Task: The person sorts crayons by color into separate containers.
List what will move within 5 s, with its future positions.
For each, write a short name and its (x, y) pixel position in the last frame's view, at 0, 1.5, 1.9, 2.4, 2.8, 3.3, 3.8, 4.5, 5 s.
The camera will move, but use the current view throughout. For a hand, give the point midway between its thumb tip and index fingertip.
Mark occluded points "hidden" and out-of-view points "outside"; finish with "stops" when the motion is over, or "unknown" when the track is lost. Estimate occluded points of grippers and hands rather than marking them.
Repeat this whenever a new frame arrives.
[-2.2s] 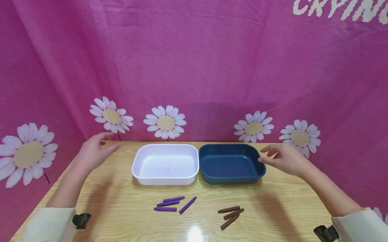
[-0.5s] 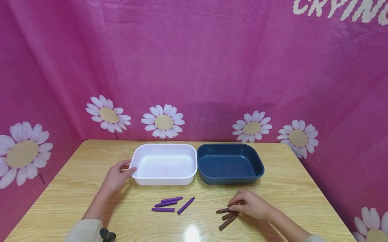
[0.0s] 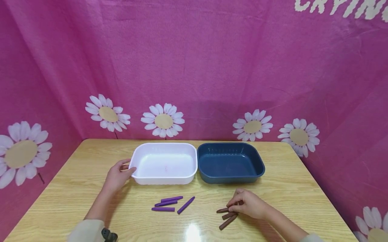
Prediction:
brown crayon: (226, 210) (214, 186) (205, 180) (195, 176) (188, 172) (178, 171) (174, 172) (180, 176) (180, 176)
right hand: (229, 205) (216, 184) (209, 179) (200, 174) (193, 171) (184, 169) (179, 169) (183, 166) (193, 169)

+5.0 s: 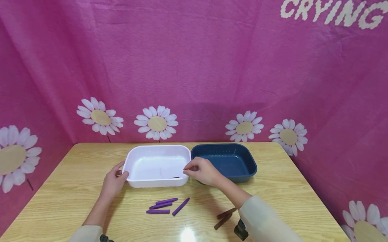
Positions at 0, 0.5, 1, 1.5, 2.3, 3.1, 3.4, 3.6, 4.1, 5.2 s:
brown crayon: (227, 212) (227, 212) (227, 212) (227, 212) (227, 212) (226, 212) (226, 210) (225, 209) (224, 205) (219, 193)
right hand: (187, 170) (199, 177) (209, 186) (223, 196) (232, 208) (231, 206) (231, 205) (231, 204) (230, 200) (225, 190)

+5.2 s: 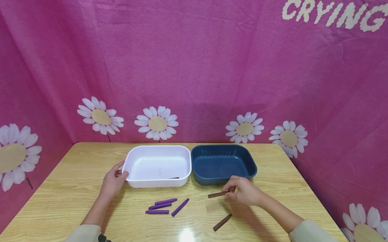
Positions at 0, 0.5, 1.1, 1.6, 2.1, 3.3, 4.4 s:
brown crayon: (218, 194) (213, 189) (203, 183) (194, 179) (188, 176) (172, 169) hidden
right hand: (225, 191) (220, 186) (210, 181) (201, 178) (195, 175) (181, 167) (192, 167)

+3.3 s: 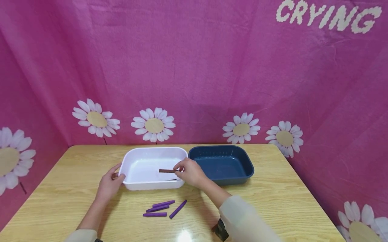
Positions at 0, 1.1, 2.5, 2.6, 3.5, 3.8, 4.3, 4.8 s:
brown crayon: (214, 229) (214, 229) (214, 229) (214, 229) (221, 223) (220, 223) (220, 224) (218, 218)
right hand: (178, 169) (190, 169) (215, 193) (217, 196) (226, 216) (225, 217) (225, 217) (224, 213)

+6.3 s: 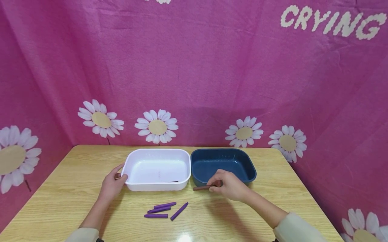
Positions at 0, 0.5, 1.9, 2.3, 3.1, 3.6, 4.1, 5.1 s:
brown crayon: (204, 188) (195, 180) (177, 174) (169, 178) stops
right hand: (210, 185) (202, 179) (184, 173) (181, 169) (187, 168) (200, 166) (215, 166) (252, 163)

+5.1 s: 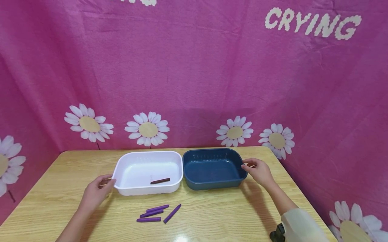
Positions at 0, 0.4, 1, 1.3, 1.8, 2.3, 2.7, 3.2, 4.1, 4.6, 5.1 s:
purple crayon: (172, 214) (172, 214) (172, 214) (172, 214) (172, 214) (174, 211) (175, 211) (176, 206) (180, 187) (185, 177) (190, 171)
left hand: (120, 174) (118, 176) (127, 180) (148, 192) (172, 207) (176, 209) (177, 211) (177, 206) (181, 187) (186, 177) (191, 171)

